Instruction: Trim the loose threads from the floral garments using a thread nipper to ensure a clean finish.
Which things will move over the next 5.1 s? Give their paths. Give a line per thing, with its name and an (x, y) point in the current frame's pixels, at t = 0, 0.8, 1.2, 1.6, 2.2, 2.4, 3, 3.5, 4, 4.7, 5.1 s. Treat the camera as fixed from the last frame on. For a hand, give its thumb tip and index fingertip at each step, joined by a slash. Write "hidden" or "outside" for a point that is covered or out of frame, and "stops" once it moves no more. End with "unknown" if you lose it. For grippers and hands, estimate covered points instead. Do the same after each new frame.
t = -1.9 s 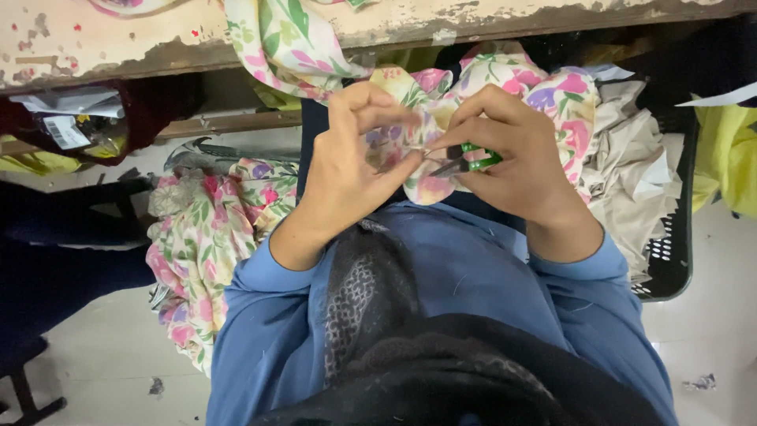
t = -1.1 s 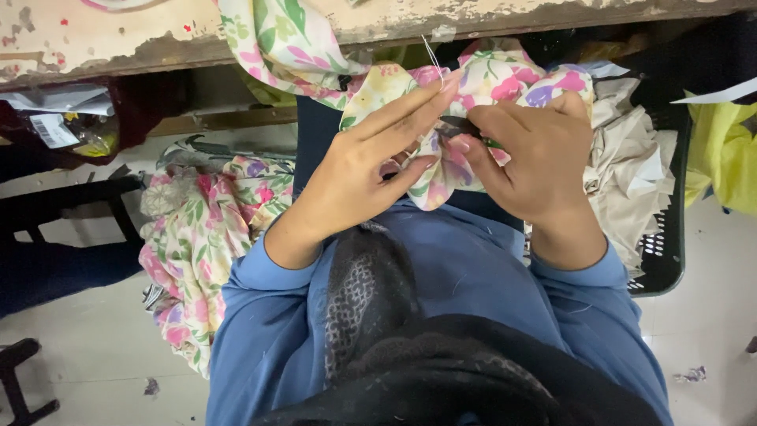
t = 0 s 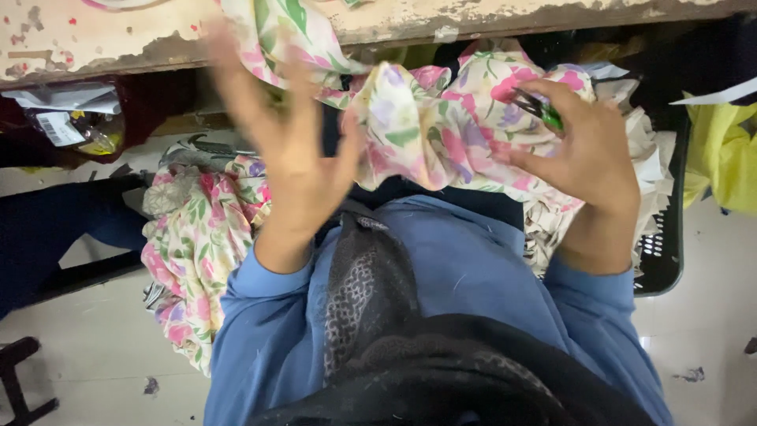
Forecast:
green thread nipper: (539, 109) (391, 96) outside outside outside outside outside hidden hidden (521, 130) (446, 174)
floral garment: (455, 124) (218, 215) (170, 253) stops
floral garment: (290, 35) (290, 35) (290, 35) outside outside outside outside outside (401, 88) (349, 127) (387, 91)
left hand: (355, 99)/(308, 59) (290, 172)/(241, 110) (146, 132)/(104, 103) outside outside outside outside (332, 98)/(340, 55) (201, 126)/(219, 130) (4, 179)/(65, 178) (360, 174)/(351, 115)
right hand: (502, 157)/(524, 86) (359, 125)/(343, 100) outside outside outside outside/(281, 5) outside outside unknown

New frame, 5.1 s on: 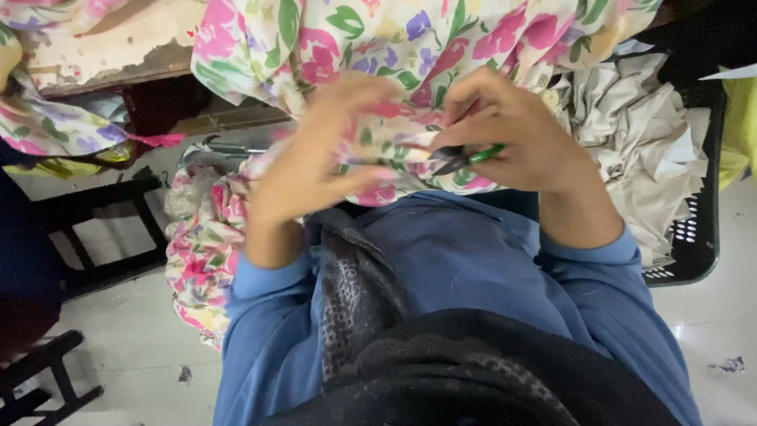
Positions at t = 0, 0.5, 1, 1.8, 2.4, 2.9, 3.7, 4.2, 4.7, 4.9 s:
green thread nipper: (468, 156) (534, 125) (547, 94) (499, 151) (536, 181) (489, 164) (619, 136) (509, 173) (485, 137) (490, 116)
floral garment: (408, 77) (400, 102) (420, 87) (412, 83) (413, 88) (411, 85) (426, 96) (414, 84) stops
left hand: (384, 159)/(374, 102) (317, 156)/(340, 152) (410, 139)/(425, 146) (409, 143)/(431, 139) (391, 172)/(399, 188) (402, 181)/(402, 194) (407, 153)/(384, 153) (392, 138)/(382, 156) (378, 151)/(366, 168) (376, 153)/(366, 170)
right hand: (456, 142)/(435, 144) (495, 143)/(486, 122) (514, 109)/(510, 91) (479, 146)/(434, 153) (476, 197)/(478, 168) (480, 168)/(468, 159) (576, 148)/(540, 135) (474, 163)/(466, 144) (475, 153)/(476, 108) (492, 127)/(484, 112)

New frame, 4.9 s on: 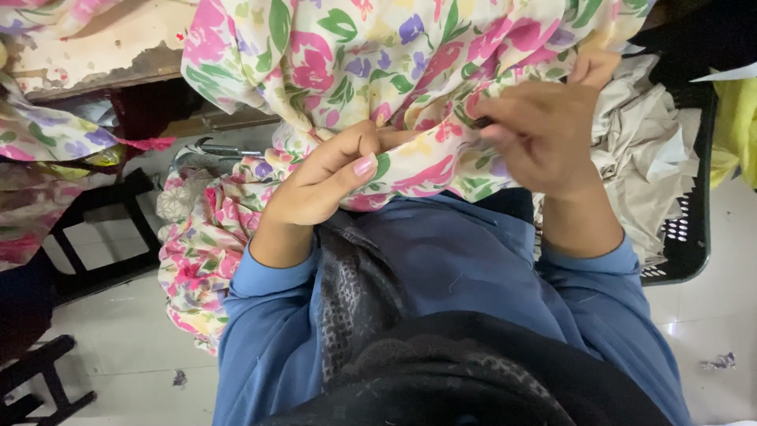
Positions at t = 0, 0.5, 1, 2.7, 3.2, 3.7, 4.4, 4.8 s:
green thread nipper: (485, 122) (519, 199) (503, 133) hidden (609, 143) (495, 121) (599, 88) (515, 97)
floral garment: (408, 89) (418, 93) (410, 96) (408, 104) (422, 149) (407, 154) (457, 152) (443, 152)
left hand: (372, 161)/(361, 177) (402, 158)/(397, 171) (391, 172)/(393, 189) (153, 119)/(157, 137) (311, 198)/(313, 197) (361, 143)/(359, 137) (430, 133)/(447, 126) (419, 125)/(433, 110)
right hand: (487, 133)/(479, 118) (458, 181)/(480, 163) (491, 154)/(466, 129) unknown

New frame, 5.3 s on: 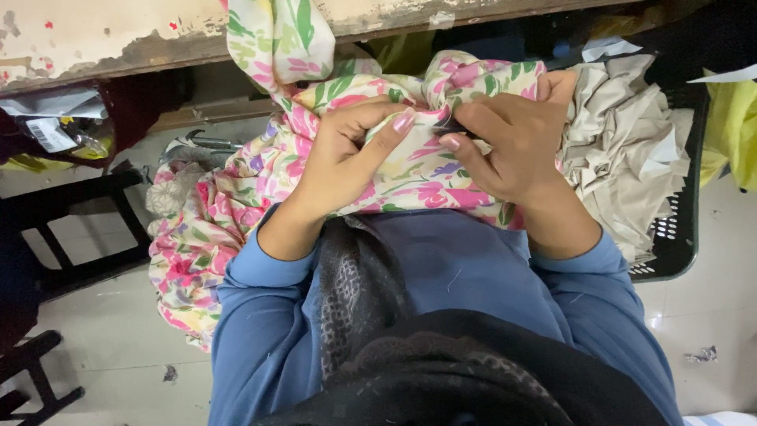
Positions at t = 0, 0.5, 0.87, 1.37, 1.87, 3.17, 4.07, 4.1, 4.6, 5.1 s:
green thread nipper: (454, 123) (534, 216) (442, 167) (459, 165) hidden (477, 95) (467, 168) (460, 169) (436, 136) (635, 55)
floral garment: (420, 160) (416, 139) (407, 138) (410, 137) (430, 134) (416, 144) (400, 120) (400, 119) (399, 125) (445, 130)
left hand: (409, 120)/(430, 118) (388, 173)/(391, 194) (391, 181)/(390, 201) (413, 166)/(392, 179) (379, 81)/(386, 93) (404, 142)/(391, 133) (396, 160)/(395, 167) (396, 161)/(395, 168) (397, 162)/(395, 172) (360, 105)/(379, 84)
right hand: (451, 133)/(465, 128) (494, 240)/(488, 196) (441, 184)/(455, 140) (457, 174)/(437, 149) unknown

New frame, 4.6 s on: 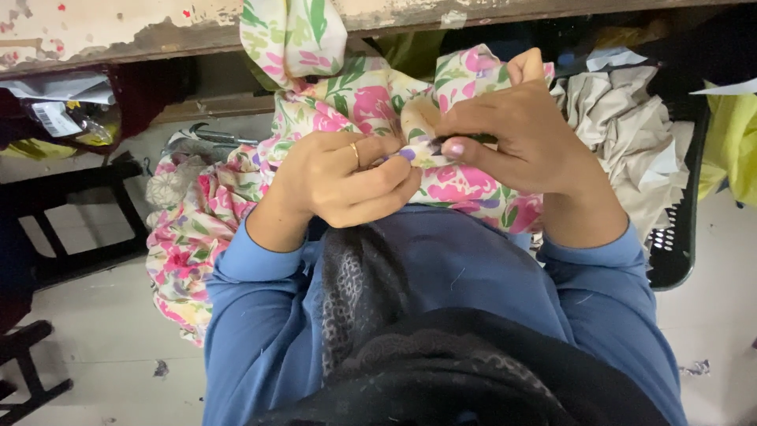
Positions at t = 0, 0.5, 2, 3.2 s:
green thread nipper: (450, 142) (646, 73) hidden hidden
floral garment: (414, 130) (456, 137) (462, 128) (473, 110)
left hand: (412, 166)/(409, 176) (374, 108)/(394, 89) (308, 79)/(306, 75) (315, 97)/(325, 91)
right hand: (447, 147)/(443, 148) (607, 58)/(631, 47) (735, 30)/(724, 27) unknown

